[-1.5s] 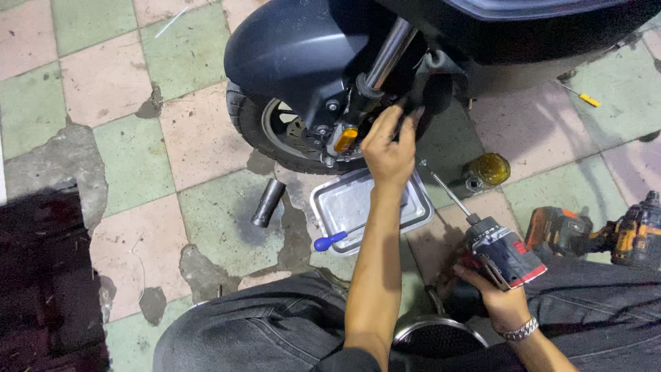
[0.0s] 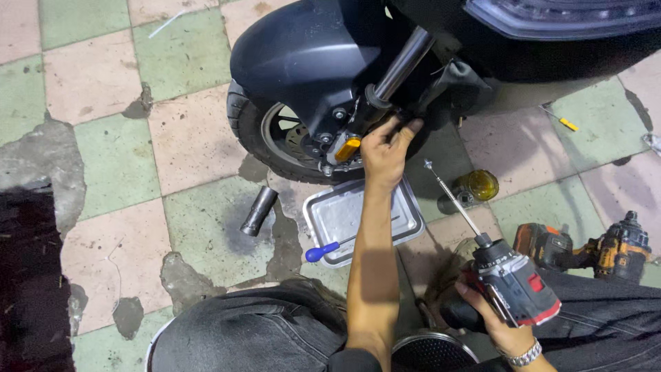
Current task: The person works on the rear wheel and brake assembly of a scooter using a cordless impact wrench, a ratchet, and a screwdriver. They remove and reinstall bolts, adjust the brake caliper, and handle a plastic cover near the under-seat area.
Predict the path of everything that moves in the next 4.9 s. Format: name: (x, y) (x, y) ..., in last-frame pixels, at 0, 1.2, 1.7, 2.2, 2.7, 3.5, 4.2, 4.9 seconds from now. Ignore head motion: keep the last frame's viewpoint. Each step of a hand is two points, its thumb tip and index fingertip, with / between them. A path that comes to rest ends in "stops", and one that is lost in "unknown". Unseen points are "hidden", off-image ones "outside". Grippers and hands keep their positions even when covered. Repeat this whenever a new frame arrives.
red and black cordless driver: (511, 282) (432, 273) (427, 278) (405, 267) (393, 267) (396, 266) (410, 260) (410, 257)
left hand: (418, 124)/(414, 115) (422, 137)/(415, 125) (416, 135)/(405, 128) (418, 129)/(406, 124) (419, 131)/(404, 124) (418, 132)/(405, 125) (402, 169)/(422, 169) (405, 174)/(418, 166)
right hand: (463, 292)/(467, 276) (426, 264)/(450, 241) (424, 270)/(441, 251) (395, 269)/(429, 242) (385, 275)/(419, 237) (379, 278)/(415, 240) (392, 274)/(419, 239) (398, 268)/(420, 236)

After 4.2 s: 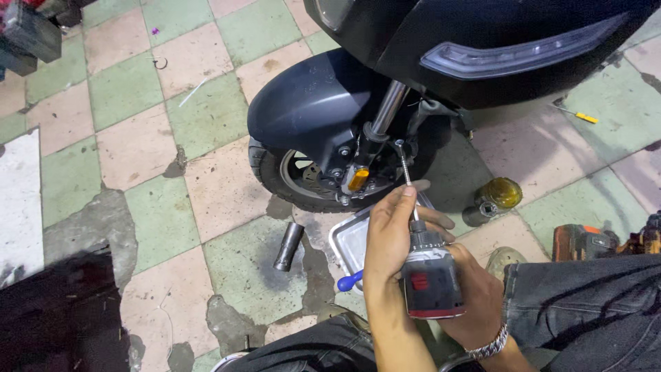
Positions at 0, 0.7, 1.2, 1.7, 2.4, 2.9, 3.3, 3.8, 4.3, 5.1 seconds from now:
red and black cordless driver: (430, 274) (430, 271) (449, 298) (467, 260) (468, 275) stops
black rubber strap: (426, 110) (426, 110) (426, 110) (407, 116) (413, 114) (399, 122) (394, 144) (420, 147) (424, 112) (412, 125)
left hand: (410, 187)/(430, 184) (415, 191)/(427, 181) (438, 209)/(422, 200) (414, 108)/(400, 89) (427, 117)/(401, 116) (414, 112)/(405, 128) (407, 170)/(385, 179) (407, 165)/(398, 171) (410, 258)/(407, 267) (408, 234)/(401, 227)
right hand: (418, 291)/(438, 253) (424, 284)/(440, 249) (464, 325)/(472, 283) (463, 286)/(483, 276) (421, 158)/(427, 135) (395, 125)/(395, 113) (389, 144)/(383, 123) (395, 139)/(392, 129) (403, 112)/(399, 113) (388, 95)/(380, 96)

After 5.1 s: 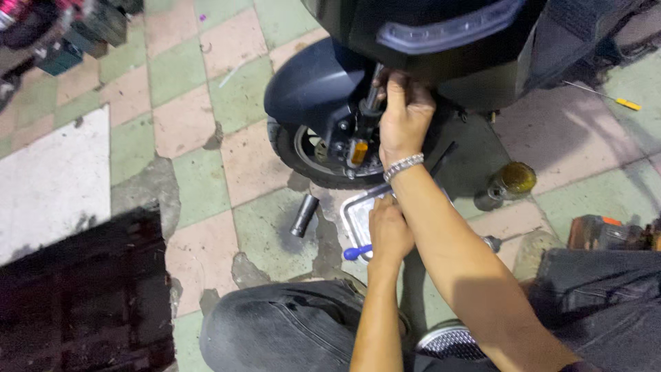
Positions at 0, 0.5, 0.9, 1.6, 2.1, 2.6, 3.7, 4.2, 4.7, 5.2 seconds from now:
rectangular metal tray: (393, 217) (393, 217) (393, 217) (393, 217) (395, 215) (383, 211) (401, 227) (416, 223) (469, 207) (488, 194)
blue-handled screwdriver: (368, 249) (368, 249) (368, 249) (366, 255) (300, 261) (272, 240) (307, 256) (301, 251) stops
long steel socket: (304, 215) (304, 215) (304, 215) (304, 215) (303, 216) (270, 237) (249, 287) stops
black rubber strap: (413, 103) (426, 149) (513, 183) (418, 244) (399, 254) (378, 259) hidden hidden hidden hidden
left hand: (415, 213)/(409, 206) (429, 235)/(417, 232) (480, 233)/(473, 212) (381, 249)/(380, 242) (308, 242)/(307, 230) (287, 245)/(273, 250) (323, 262)/(308, 249) (385, 246)/(371, 234) (432, 226)/(415, 212) (352, 241)/(346, 233)
right hand: (392, 74)/(387, 75) (419, 115)/(422, 106) (530, 162)/(532, 159) (406, 248)/(409, 242) (395, 260)/(396, 257) (374, 267)/(372, 262) (420, 269)/(424, 261) (443, 229)/(449, 210) (487, 181)/(514, 167) (438, 132)/(454, 118)

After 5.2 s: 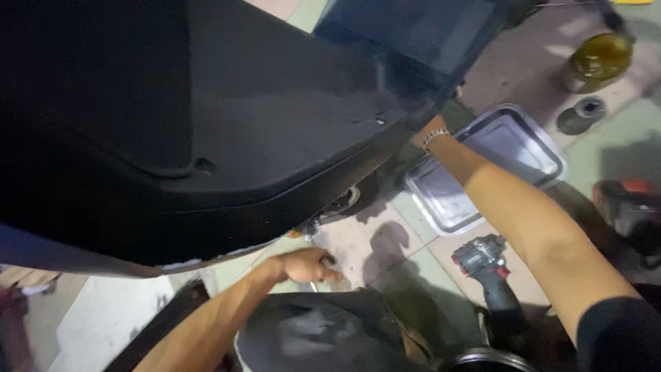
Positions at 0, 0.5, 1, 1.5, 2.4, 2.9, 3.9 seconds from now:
black rubber strap: hidden hidden (410, 151) (393, 183) (237, 327) (71, 189) outside
black electric scooter: (227, 124) (227, 124) (227, 124) (227, 124) (227, 124) (227, 124) outside
left hand: (339, 272)/(337, 260) (267, 238)/(259, 228) (277, 197)/(243, 203) (344, 224)/(369, 229) (142, 360)/(151, 363) (24, 206)/(40, 206) unknown
right hand: (396, 118)/(412, 90) (388, 138)/(393, 120) (391, 139)/(404, 114) (368, 174)/(383, 161) (210, 359)/(249, 334) (47, 199)/(73, 185) outside

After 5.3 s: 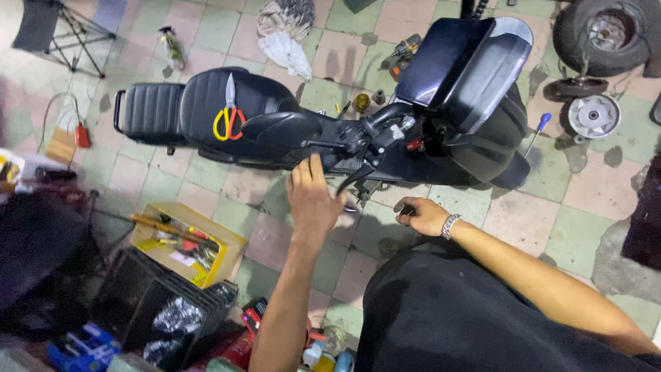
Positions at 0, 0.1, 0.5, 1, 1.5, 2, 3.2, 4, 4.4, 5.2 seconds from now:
black rubber strap: (407, 211) (408, 215) (388, 239) (365, 238) (343, 238) (322, 237) (182, 144) (172, 83) (225, 76) outside
black electric scooter: (356, 139) (354, 138) (356, 139) (340, 154) (376, 251) stops
left hand: (348, 195)/(315, 153) (350, 192)/(318, 152) (353, 188)/(334, 170) (400, 252)/(387, 231) (399, 259)/(390, 213) (275, 240)/(272, 217) (107, 171)/(108, 162) (107, 66)/(116, 58) (164, 5)/outside outside
right hand: (399, 219)/(398, 211) (398, 224)/(399, 212) (378, 248)/(381, 239) (394, 263)/(399, 253) (367, 241)/(371, 234) (314, 242)/(319, 237) (171, 148)/(180, 147) (160, 79)/(171, 82) (217, 67)/(229, 74) outside

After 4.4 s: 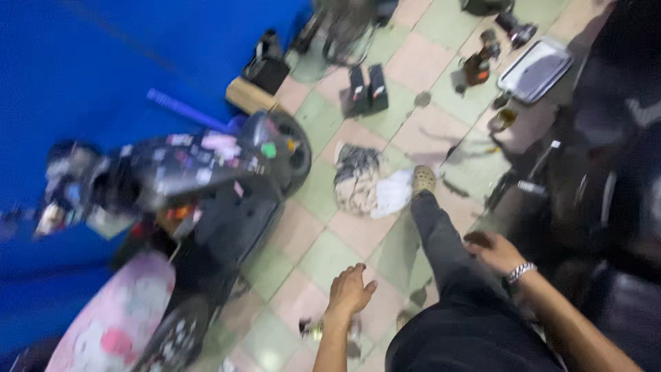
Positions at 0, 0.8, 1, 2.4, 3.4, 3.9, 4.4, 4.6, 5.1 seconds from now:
black rubber strap: (477, 240) (452, 31) outside hidden hidden hidden hidden hidden hidden
metal floor fan: (341, 31) (341, 31) (341, 31) (345, 34) (397, 24) (428, 26) (409, 34) (401, 37) (401, 37)
left hand: (374, 283)/(362, 266) (419, 54)/(407, 52) outside (369, 49)/(378, 55) outside/(368, 8) outside/(385, 11) (308, 161)/(303, 173) (194, 274)/(185, 290) (155, 186)/(133, 216)
right hand: (467, 245)/(467, 237) (443, 32)/(442, 37) outside/(428, 3) outside outside outside unknown

